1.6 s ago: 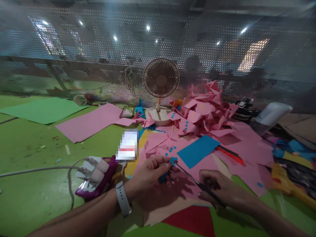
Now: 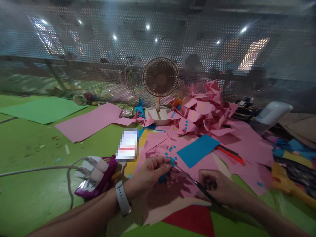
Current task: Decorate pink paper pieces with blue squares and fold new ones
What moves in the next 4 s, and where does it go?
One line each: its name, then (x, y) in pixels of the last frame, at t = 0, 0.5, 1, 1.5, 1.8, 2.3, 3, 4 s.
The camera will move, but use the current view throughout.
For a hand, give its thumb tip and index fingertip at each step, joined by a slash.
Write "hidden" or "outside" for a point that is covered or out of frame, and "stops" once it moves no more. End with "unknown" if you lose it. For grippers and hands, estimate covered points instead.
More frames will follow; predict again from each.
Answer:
black-handled scissors: (198, 184) (201, 176) (202, 165) (214, 154) (225, 158) (228, 165) stops
narrow blue paper strip: (164, 175) (160, 173) (158, 164) (166, 171) (168, 173) (169, 178) hidden (201, 173)
left hand: (175, 165)/(176, 169) (172, 161)/(172, 157) (165, 152)/(166, 149) (176, 169)/(174, 164) (176, 169)/(174, 165) (180, 177)/(179, 168) (178, 188)/(182, 162) (147, 148)/(151, 147)
right hand: (194, 199)/(206, 192) (196, 182)/(209, 184) (203, 171)/(206, 178) (212, 159)/(216, 164) (223, 160)/(230, 166) (236, 168)/(241, 173) (179, 177)/(184, 180) (198, 163)/(198, 166)

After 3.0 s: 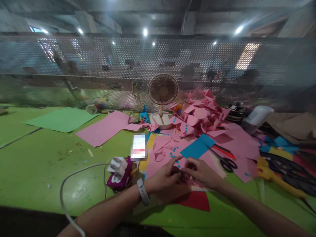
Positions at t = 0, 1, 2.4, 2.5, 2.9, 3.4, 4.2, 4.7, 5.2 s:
folded pink paper piece: (162, 147) (162, 141) (195, 170) (191, 170) (190, 161) (190, 159) (189, 159) (186, 153) (188, 159)
left hand: (183, 176)/(185, 158) (158, 148)/(160, 148) (175, 169)/(184, 162) (175, 168)/(184, 161) (189, 184)/(187, 163) (179, 168)/(183, 165) (176, 163)/(176, 163) (174, 160)/(175, 153) (174, 159)/(175, 146)
right hand: (183, 168)/(187, 172) (197, 158)/(197, 161) (196, 167)/(191, 166) (194, 171)/(192, 172) (191, 165)/(190, 165) (191, 164)/(191, 165) (192, 161)/(190, 165) (203, 150)/(201, 154) (260, 123)/(256, 125)

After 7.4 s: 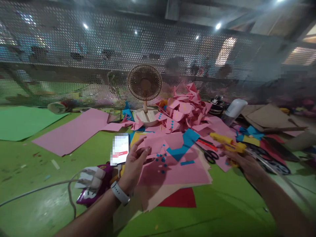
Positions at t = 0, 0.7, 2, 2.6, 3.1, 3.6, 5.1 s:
folded pink paper piece: (162, 143) (166, 150) (169, 151) (169, 151) (169, 150) (169, 150) (158, 141)
yellow hot glue gun: (230, 145) (178, 160) (175, 165) (176, 163) (177, 163) (177, 163) (242, 164)
left hand: (150, 149)/(144, 138) (154, 153)/(150, 142) (156, 155)/(152, 145) (155, 156)/(153, 144) (155, 157)/(154, 144) (156, 156)/(154, 144) (146, 146)/(140, 136)
right hand: (225, 152)/(221, 148) (177, 169)/(175, 164) (180, 171)/(173, 163) (179, 171)/(175, 163) (177, 169)/(176, 163) (179, 169)/(176, 162) (243, 170)/(245, 164)

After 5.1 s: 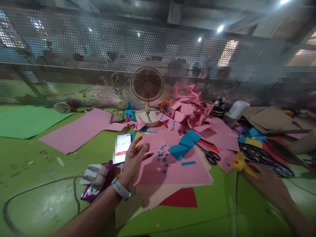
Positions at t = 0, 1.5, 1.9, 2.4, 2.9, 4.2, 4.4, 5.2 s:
folded pink paper piece: (160, 140) (160, 141) (160, 142) (161, 143) (162, 144) (165, 152) (165, 152) (166, 160)
yellow hot glue gun: (243, 165) (236, 167) stops
left hand: (148, 145)/(142, 136) (149, 147)/(143, 137) (149, 147)/(143, 137) (151, 148)/(144, 138) (151, 149)/(145, 138) (156, 153)/(150, 144) (155, 154)/(148, 144) (157, 154)/(156, 147)
right hand: (244, 172)/(247, 166) (166, 168)/(166, 165) (169, 163)/(169, 164) (168, 167)/(168, 167) (165, 169)/(164, 171) (164, 155)/(163, 157) (161, 154)/(161, 156) (165, 153)/(165, 156)

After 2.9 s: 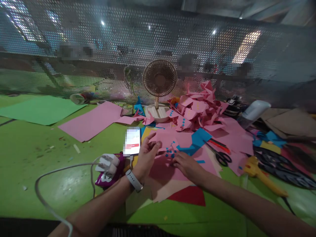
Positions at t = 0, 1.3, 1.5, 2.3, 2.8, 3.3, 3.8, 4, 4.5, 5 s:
folded pink paper piece: (172, 140) (175, 148) (175, 147) (177, 155) (182, 158) stops
left hand: (161, 143)/(155, 132) (167, 148)/(161, 139) (166, 148)/(158, 138) (167, 149)/(166, 142) (169, 150)/(168, 144) stops
right hand: (173, 164)/(172, 166) (174, 150)/(173, 152) (172, 149)/(171, 151) (176, 149)/(175, 151) (176, 147)/(176, 148) (176, 147)/(177, 148) (177, 147)/(177, 147) (177, 146)/(177, 147) (177, 146)/(176, 147) (177, 143)/(177, 143)

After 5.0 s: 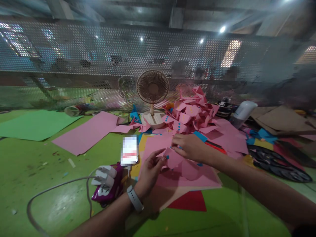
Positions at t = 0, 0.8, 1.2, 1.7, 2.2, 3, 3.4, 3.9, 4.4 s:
folded pink paper piece: (181, 163) (179, 165) (179, 165) (180, 164) (182, 169) (179, 169) stops
right hand: (174, 148)/(174, 149) (173, 156)/(173, 158) (174, 153)/(175, 155) (173, 153)/(173, 146) (172, 158)/(172, 153) (172, 157)/(170, 155) (172, 156)/(170, 155) (172, 157)/(171, 156) (173, 157)/(172, 158)

